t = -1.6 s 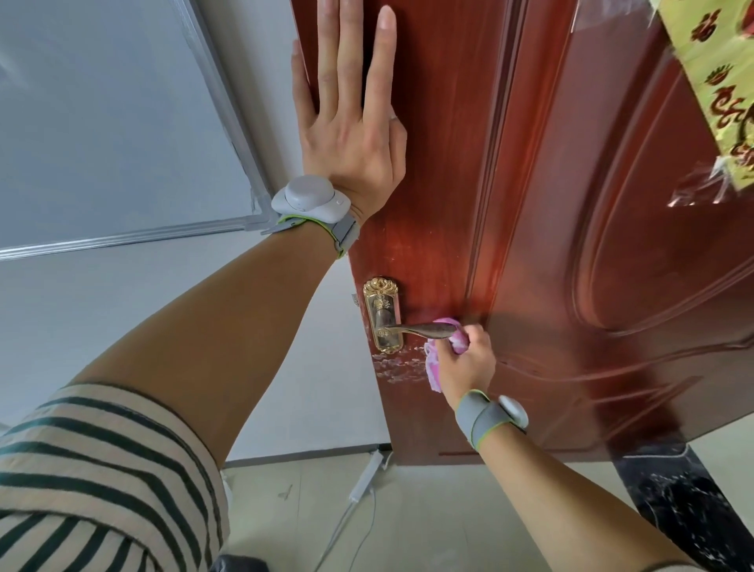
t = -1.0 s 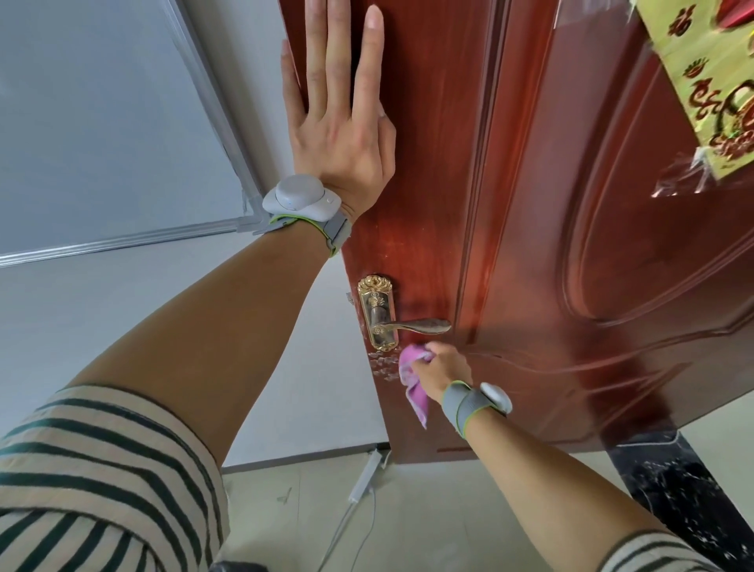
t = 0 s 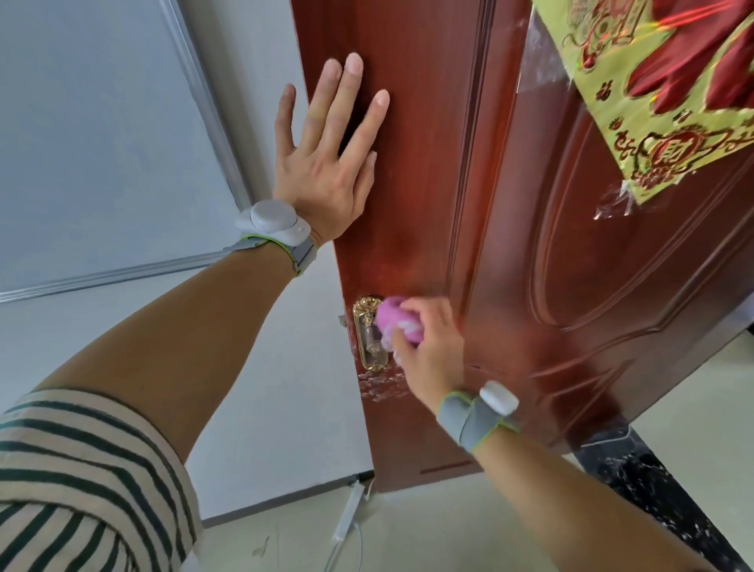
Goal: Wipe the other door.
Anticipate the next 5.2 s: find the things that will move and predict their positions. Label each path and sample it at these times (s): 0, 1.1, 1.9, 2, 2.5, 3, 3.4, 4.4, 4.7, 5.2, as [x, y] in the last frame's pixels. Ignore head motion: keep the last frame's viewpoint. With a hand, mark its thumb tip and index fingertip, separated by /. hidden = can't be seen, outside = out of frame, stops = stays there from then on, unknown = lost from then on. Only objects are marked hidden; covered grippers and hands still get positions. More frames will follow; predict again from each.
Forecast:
pink cleaning cloth: [398, 321] [322, 343] [343, 375] [338, 373] [343, 383] [359, 375] [367, 364] [391, 376] [377, 399] [383, 382]
right hand: [398, 329]/[402, 310] [346, 325]/[341, 340] [363, 377]/[354, 386] [359, 363]/[351, 373] [361, 370]/[358, 380] [372, 365]/[375, 373] [365, 361]/[366, 358] [401, 364]/[412, 368] [390, 387]/[397, 391] [397, 369]/[404, 374]

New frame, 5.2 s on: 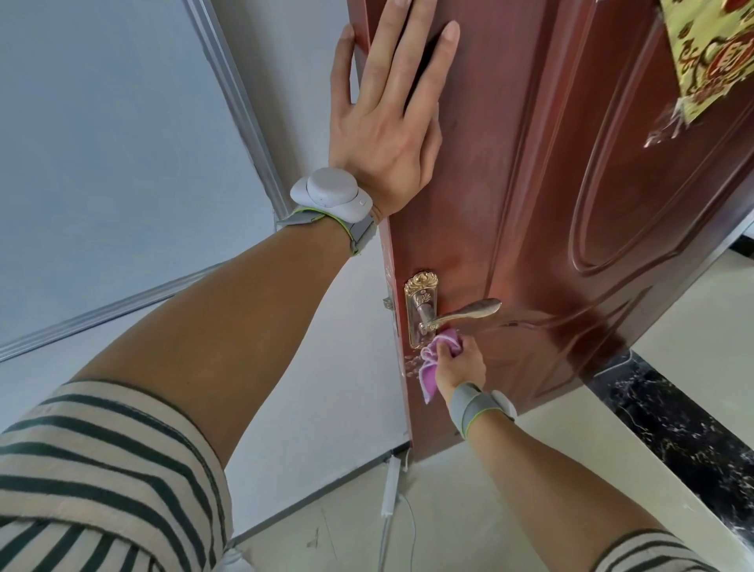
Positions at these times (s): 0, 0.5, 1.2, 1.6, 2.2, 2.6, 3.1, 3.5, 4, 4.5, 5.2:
pink cleaning cloth: [434, 360] [394, 389] [496, 354] [471, 341] [464, 380] [429, 397] [421, 406] [457, 385] [458, 392] [452, 383] [417, 376]
left hand: [408, 95]/[428, 22] [405, 98]/[426, 21] [413, 201]/[439, 149] [424, 260]/[443, 219] [426, 258]/[437, 216] [423, 259]/[436, 219] [421, 259]/[436, 221] stops
right hand: [446, 344]/[452, 347] [391, 374]/[390, 373] [498, 336]/[501, 339] [467, 321]/[477, 324] [464, 353]/[468, 361] [424, 377]/[428, 383] [418, 388]/[417, 386] [462, 364]/[462, 364] [461, 373]/[461, 376] [463, 366]/[466, 365] [415, 365]/[417, 360]

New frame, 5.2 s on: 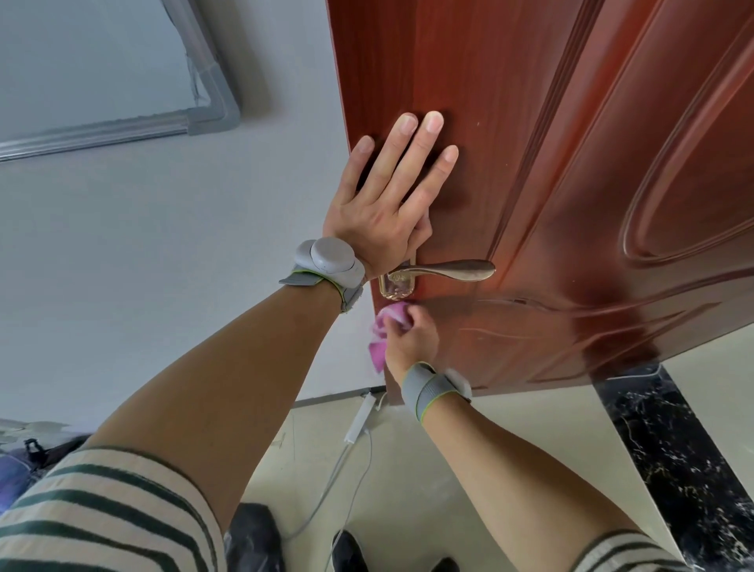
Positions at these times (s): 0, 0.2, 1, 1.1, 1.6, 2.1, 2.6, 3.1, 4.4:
pink cleaning cloth: [388, 330] [400, 336] [398, 360] [427, 341] [426, 333] [413, 325] [394, 344] [386, 345] [489, 417]
red-brown wooden door: [570, 186] [570, 186] [570, 186] [570, 186] [570, 186] [570, 186] [570, 186] [570, 186] [711, 198]
left hand: [402, 185]/[433, 135] [402, 187]/[434, 137] [403, 189]/[439, 142] [404, 189]/[441, 143] [403, 186]/[438, 148] [405, 189]/[440, 149] [407, 189]/[444, 154] [409, 193]/[446, 155] [318, 254]/[331, 248]
right hand: [389, 317]/[395, 313] [413, 323]/[418, 321] [412, 343]/[413, 350] [444, 333]/[448, 338] [433, 332]/[440, 329] [418, 325]/[425, 321] [406, 335]/[404, 331] [396, 338]/[394, 327] [514, 345]/[506, 367]

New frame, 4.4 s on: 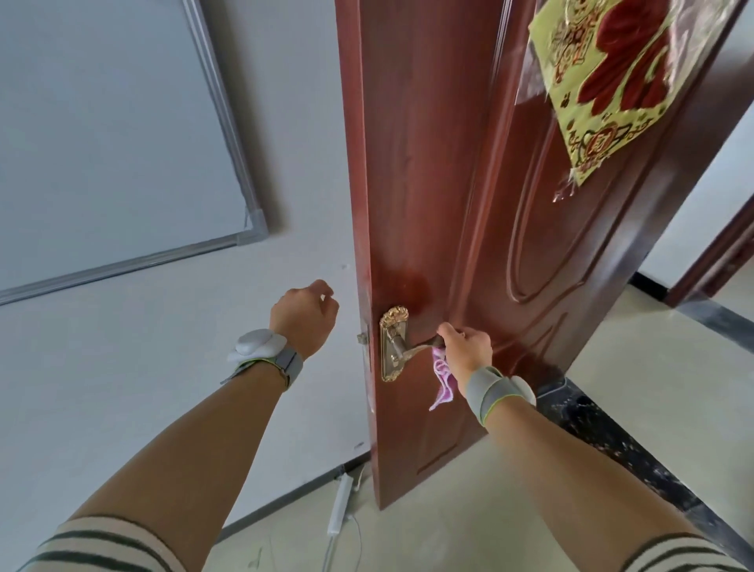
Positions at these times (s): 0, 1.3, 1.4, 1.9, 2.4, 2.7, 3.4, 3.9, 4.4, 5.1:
pink cleaning cloth: [442, 374] outside outside outside outside hidden outside outside outside outside
red-brown wooden door: [495, 236] outside outside outside outside outside outside outside outside outside
left hand: [326, 295]/[330, 294] outside outside outside outside outside outside outside outside outside
right hand: [442, 326]/[443, 342] outside outside outside outside unknown

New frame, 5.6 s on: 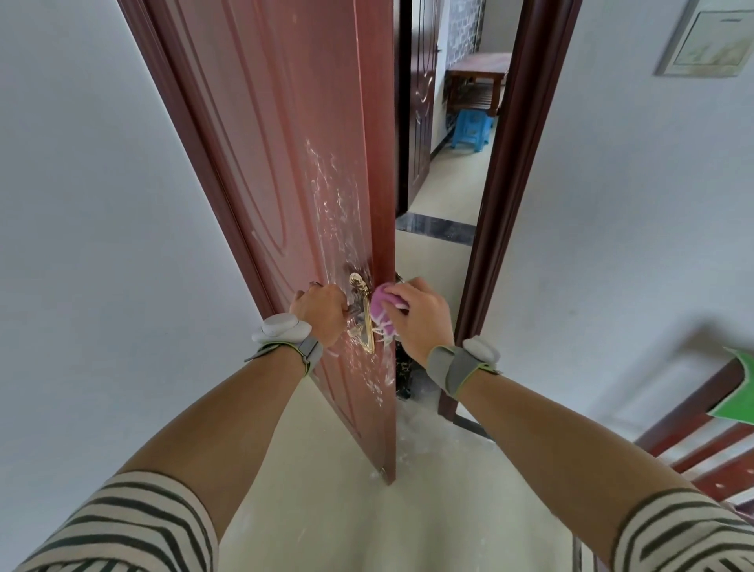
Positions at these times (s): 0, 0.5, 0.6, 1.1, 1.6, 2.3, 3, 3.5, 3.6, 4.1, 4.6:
pink cleaning cloth: [385, 308] [397, 311] [380, 323] [393, 350] [411, 367] [382, 327] [412, 381] [408, 362] [396, 352] [397, 345] [431, 354]
red-brown wooden door: [306, 206] [308, 203] [310, 208] [313, 211] [314, 210] [315, 214] stops
left hand: [347, 302]/[343, 308] [345, 298]/[344, 305] [346, 301]/[346, 307] [350, 300]/[351, 304] [352, 300]/[353, 302] stops
right hand: [387, 303]/[384, 293] [399, 295]/[396, 293] [381, 315]/[374, 310] [397, 336]/[391, 335] [423, 360]/[408, 361] [393, 324]/[388, 313] [417, 365]/[411, 372] [415, 345]/[412, 344] [398, 337]/[403, 330] [398, 342]/[389, 338] [437, 352]/[420, 351]

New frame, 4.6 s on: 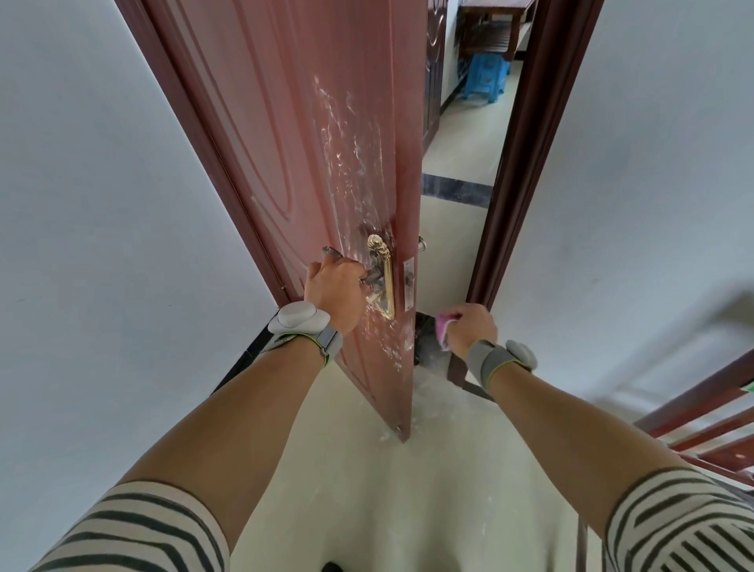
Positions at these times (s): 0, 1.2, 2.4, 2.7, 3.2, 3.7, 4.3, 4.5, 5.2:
pink cleaning cloth: [444, 329] [414, 337] [403, 372] [411, 345] [426, 345] [458, 300] [439, 225] [448, 226] [461, 199]
red-brown wooden door: [315, 179] [328, 193] [338, 206] [337, 197] [339, 167] [340, 121] [354, 89] [367, 89] [379, 88]
left hand: [362, 279]/[363, 274] [365, 283]/[366, 274] [363, 284]/[367, 272] [367, 280]/[371, 268] [373, 275]/[392, 249] [401, 239]/[428, 223] [410, 199]/[407, 200] [418, 196]/[417, 197] [434, 191]/[433, 192]
right hand: [451, 327]/[432, 327] [420, 323]/[420, 323] [417, 354]/[414, 353] [425, 319]/[418, 320] [437, 333]/[422, 341] [453, 274]/[458, 301] [449, 199]/[448, 227] [456, 195]/[456, 222] [464, 174]/[474, 197]

